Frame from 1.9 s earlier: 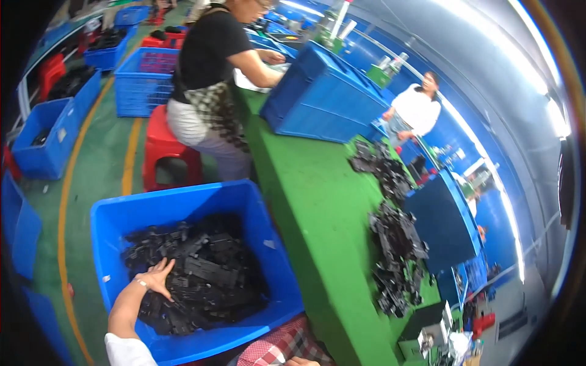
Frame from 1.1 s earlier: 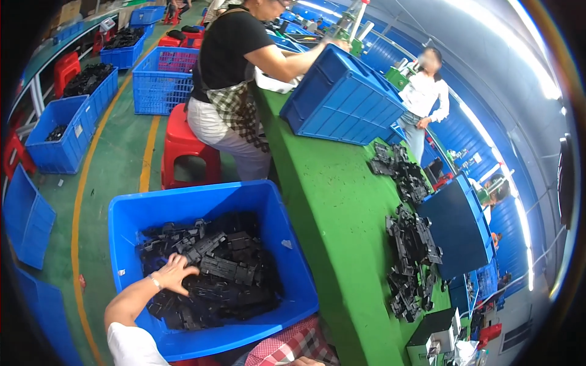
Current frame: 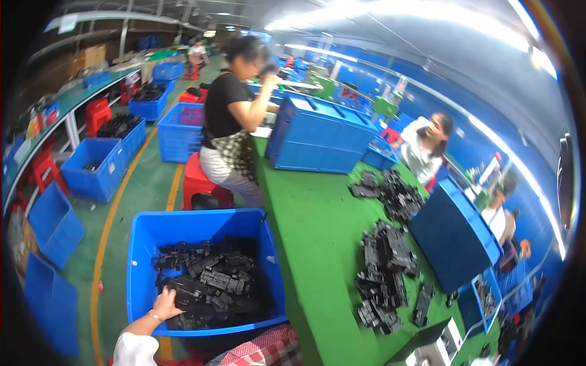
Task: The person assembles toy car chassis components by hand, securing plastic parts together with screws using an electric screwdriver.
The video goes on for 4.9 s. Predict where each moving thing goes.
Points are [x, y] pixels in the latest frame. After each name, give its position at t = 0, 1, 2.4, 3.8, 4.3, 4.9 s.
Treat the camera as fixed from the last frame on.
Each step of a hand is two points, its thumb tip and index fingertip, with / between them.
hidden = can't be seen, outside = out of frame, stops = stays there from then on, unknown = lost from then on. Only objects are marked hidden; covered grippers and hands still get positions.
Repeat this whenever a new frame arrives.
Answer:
black toy car chassis: hidden hidden hidden [407, 259] [403, 302] [370, 316]
bunch of black plastic chassis: [188, 295] [372, 242] [372, 242] hidden hidden hidden
bunch of black plastic chassis: hidden hidden [243, 306] [401, 277] [410, 279] [410, 279]
left hand: [183, 312]/[175, 294] [258, 256]/[251, 252] [239, 316]/[235, 301] [411, 274]/[415, 249] [423, 291]/[421, 292] [387, 303]/[410, 311]
right hand: outside outside [356, 349]/[359, 359] outside outside unknown

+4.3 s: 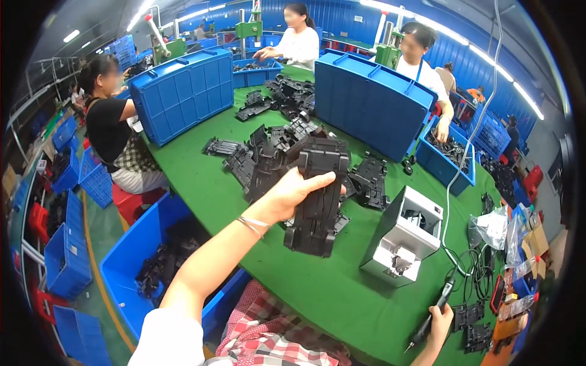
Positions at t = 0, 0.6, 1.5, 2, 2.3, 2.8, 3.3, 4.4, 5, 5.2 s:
black electric screwdriver: [434, 311] [464, 308] [456, 246] [424, 278] [417, 283] [459, 271] [424, 280] [448, 264] [417, 292] [441, 291]
black toy car chassis: [317, 197] [277, 231] [341, 307] [340, 307] [336, 308] [340, 316] [340, 316] [323, 266] [335, 268] [331, 272]
left hand: [331, 173]/[336, 175] [292, 207]/[325, 204] [354, 289]/[355, 288] [355, 287]/[355, 286] [353, 289]/[354, 286] [357, 298]/[361, 292] [358, 298]/[362, 295] [336, 292]/[342, 283] [348, 295]/[353, 287] [349, 300]/[359, 291]
right hand: [434, 308]/[438, 302] [472, 299]/[475, 286] [437, 239]/[449, 229] [407, 268]/[424, 257] [386, 275]/[405, 267] [446, 253]/[463, 245] [407, 270]/[423, 259] [440, 252]/[450, 243] [389, 285]/[408, 275] [442, 286]/[452, 269]

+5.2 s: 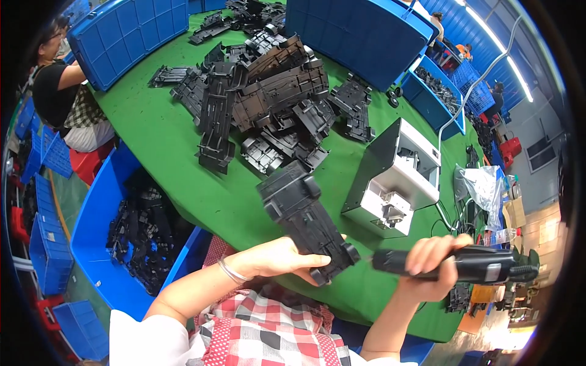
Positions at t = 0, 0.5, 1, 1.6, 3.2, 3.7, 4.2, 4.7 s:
black electric screwdriver: [447, 264] [445, 239] [418, 276] [434, 292] [456, 228] [436, 257] [457, 224] [428, 234]
black toy car chassis: [307, 222] [301, 207] [305, 213] [403, 305] hidden hidden hidden hidden
black toy car chassis: hidden hidden hidden hidden [316, 265] [318, 275] [315, 276] [313, 277]
left hand: [331, 260]/[341, 246] [328, 240]/[335, 237] [332, 246]/[334, 241] [373, 318]/[375, 304] [337, 243]/[338, 236] [346, 248]/[346, 243] [342, 250]/[346, 251] [344, 250]/[348, 253]
right hand: [450, 260]/[461, 238] [436, 227]/[448, 215] [382, 264]/[407, 251] [400, 307]/[413, 292] [446, 213]/[456, 204] [404, 239]/[429, 234] [447, 204]/[459, 196] [403, 221]/[419, 209]

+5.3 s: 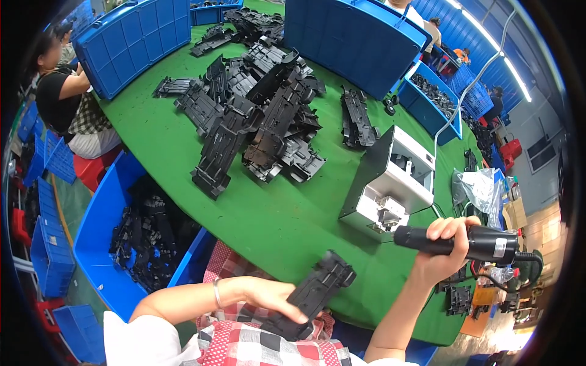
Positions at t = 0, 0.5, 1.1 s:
black electric screwdriver: [460, 242] [442, 247] [421, 265]
black toy car chassis: [311, 295] [311, 222] [323, 228]
left hand: [304, 322]/[319, 314] [323, 250]/[326, 238] [329, 256]/[334, 246]
right hand: [462, 227]/[471, 212] [434, 234]/[446, 222] [396, 262]/[420, 242]

